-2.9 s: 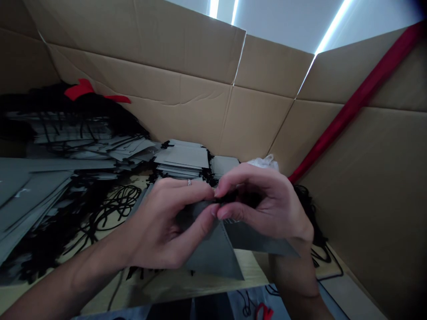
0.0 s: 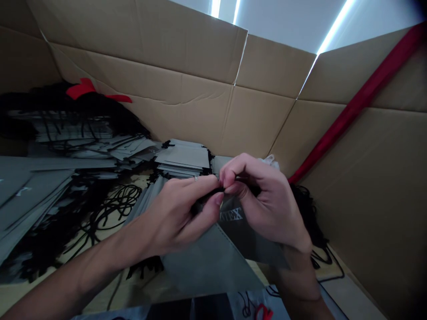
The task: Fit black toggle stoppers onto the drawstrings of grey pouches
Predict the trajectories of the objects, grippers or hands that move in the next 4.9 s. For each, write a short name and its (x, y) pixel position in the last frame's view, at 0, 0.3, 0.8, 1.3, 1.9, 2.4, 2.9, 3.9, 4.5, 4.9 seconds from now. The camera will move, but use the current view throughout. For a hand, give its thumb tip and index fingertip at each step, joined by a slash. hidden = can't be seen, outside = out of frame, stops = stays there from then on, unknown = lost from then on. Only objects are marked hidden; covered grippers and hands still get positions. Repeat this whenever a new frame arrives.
grey drawstring pouch: (206, 258) (206, 271) (192, 276) (216, 272) (206, 272) (205, 272) (208, 273) (217, 236) (208, 280) (225, 255)
grey INTEX fabric piece: (248, 236) (246, 235) (242, 227) (251, 224) (257, 228) (252, 226) (255, 236) (268, 242) (273, 264) (279, 247)
left hand: (216, 193)/(218, 207) (219, 191)/(218, 208) (220, 196)/(214, 215) (225, 201)/(210, 226) (221, 199)/(212, 226) (219, 194)/(217, 225) (221, 205)/(208, 228) (216, 203)/(216, 216) (229, 218)/(226, 237) (221, 203)/(211, 223)
right hand: (225, 180)/(229, 194) (210, 191)/(218, 187) (218, 181)/(221, 196) (225, 181)/(231, 190) (230, 190)/(229, 176) (219, 195)/(218, 189) (212, 207)/(224, 199) (210, 215)/(226, 200) (253, 202)/(235, 203) (214, 219)/(217, 184)

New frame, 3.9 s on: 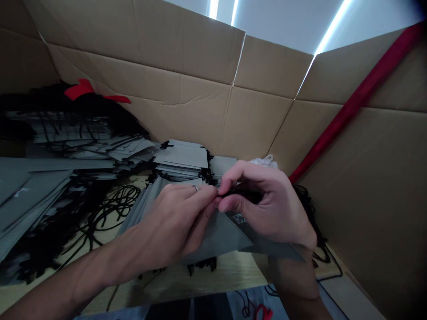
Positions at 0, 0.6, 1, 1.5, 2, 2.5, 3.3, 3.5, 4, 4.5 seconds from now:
grey drawstring pouch: (213, 236) (204, 278) (221, 254) (215, 259) (224, 273) (219, 264) (214, 270) (213, 278) (213, 257) (203, 161)
grey INTEX fabric piece: (264, 240) (267, 261) (273, 245) (266, 239) (273, 244) (275, 237) (252, 226) (253, 226) (261, 227) (267, 213)
left hand: (214, 203)/(213, 215) (226, 218)/(222, 236) (217, 203)/(208, 223) (217, 203)/(208, 222) (222, 198)/(211, 220) (219, 184)/(218, 208) (225, 198)/(216, 226) (223, 199)/(214, 226) (225, 188)/(224, 206) (186, 134)/(184, 142)
right hand: (207, 214)/(223, 199) (247, 201)/(232, 202) (210, 218)/(214, 184) (220, 210)/(226, 191) (229, 203)/(224, 183) (229, 187)/(230, 169) (226, 177)/(231, 188) (226, 181)/(232, 185) (217, 185)/(219, 182) (243, 157)/(245, 151)

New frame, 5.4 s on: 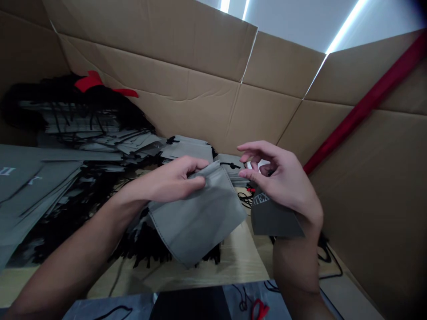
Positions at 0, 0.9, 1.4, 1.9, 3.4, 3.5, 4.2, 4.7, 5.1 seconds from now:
grey drawstring pouch: (198, 213) (212, 227) (212, 225) (211, 221) (217, 243) (222, 243) (226, 236) (224, 234) (212, 196)
grey INTEX fabric piece: (274, 216) (268, 219) (265, 217) (263, 215) (247, 230) (255, 226) (254, 218) (253, 215) (279, 255)
left hand: (206, 187)/(215, 192) (226, 175)/(226, 182) (224, 173)/(225, 184) (230, 179)/(223, 194) (229, 165)/(223, 183) (229, 164)/(223, 182) (225, 163)/(223, 182) (222, 161)/(222, 179) (203, 143)/(205, 147)
right hand: (233, 172)/(235, 152) (225, 176)/(223, 168) (227, 172)/(225, 169) (219, 182)/(222, 173) (242, 169)/(255, 164) (241, 167)/(254, 163) (238, 166)/(253, 163) (239, 164)/(250, 164) (224, 188)/(238, 192)

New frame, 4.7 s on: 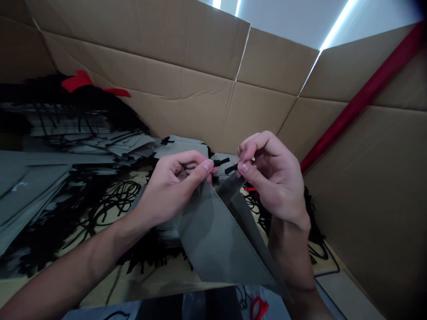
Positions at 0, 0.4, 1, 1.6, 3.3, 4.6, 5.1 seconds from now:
grey drawstring pouch: (217, 238) (204, 198) (208, 174) (190, 192) (189, 205) (190, 211) (190, 211)
grey INTEX fabric piece: (246, 218) (274, 258) (264, 216) (236, 219) (234, 221) hidden hidden
left hand: (214, 162)/(214, 181) (194, 143)/(197, 147) (197, 152)/(195, 159) (178, 170)/(172, 167) (192, 247)/(203, 202) (203, 177)/(203, 166) (210, 184)/(209, 177)
right hand: (231, 165)/(243, 164) (218, 189)/(232, 193) (223, 167)/(229, 156) (204, 180)/(206, 172) (200, 181)/(203, 174) unknown

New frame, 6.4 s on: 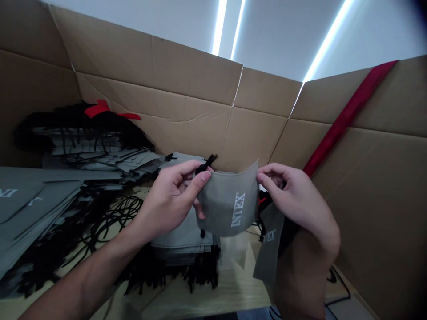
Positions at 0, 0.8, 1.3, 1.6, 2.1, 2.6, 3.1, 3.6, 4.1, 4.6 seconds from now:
grey INTEX fabric piece: (270, 244) (249, 267) (254, 272) (253, 271) (263, 269) (249, 266) (237, 254) (233, 279) (247, 259) (221, 259)
left hand: (218, 172)/(213, 179) (220, 194)/(214, 215) (215, 195)/(223, 195) (207, 192)/(223, 198) (218, 191)/(219, 197) (212, 194)/(220, 204) (209, 206)/(216, 205) (213, 207)/(215, 210) (213, 203)/(217, 205) (216, 202)/(217, 206)
right hand: (256, 173)/(255, 177) (229, 190)/(225, 192) (230, 196)/(227, 193) (227, 198)/(224, 196) (222, 201)/(224, 195) (223, 206)/(225, 201) (225, 196)/(222, 193) (224, 207)/(222, 203) (225, 201)/(221, 199) (226, 203)/(227, 205)

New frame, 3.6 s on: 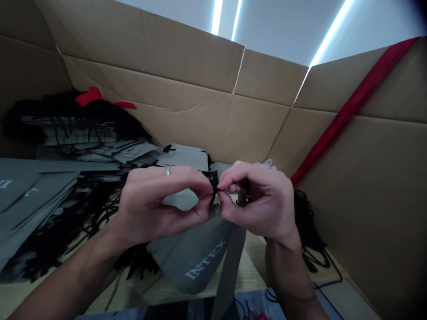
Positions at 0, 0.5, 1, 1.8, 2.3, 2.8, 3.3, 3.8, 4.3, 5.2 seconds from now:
grey INTEX fabric piece: (230, 267) (244, 247) (218, 248) (227, 249) (218, 254) (216, 262) (224, 256) (210, 244) (206, 248) (204, 247)
grey drawstring pouch: (193, 251) (206, 243) (188, 234) (211, 235) (208, 227) (205, 231) (205, 240) (203, 230) (199, 229) (214, 214)
left hand: (211, 197)/(212, 200) (211, 193)/(214, 195) (214, 192)/(215, 195) (209, 191)/(218, 192) (205, 202)/(213, 196) (212, 196)/(215, 200) (212, 188)/(217, 189) (212, 192)/(216, 189) (208, 188)/(214, 189) (209, 196)/(221, 192)
right hand: (222, 197)/(220, 193) (223, 191)/(219, 188) (224, 193)/(225, 195) (223, 187)/(224, 189) (228, 192)/(223, 195) (226, 195)/(227, 197) (228, 187)/(227, 191) (226, 186)/(222, 193) (222, 187)/(219, 193) (224, 190)/(224, 196)

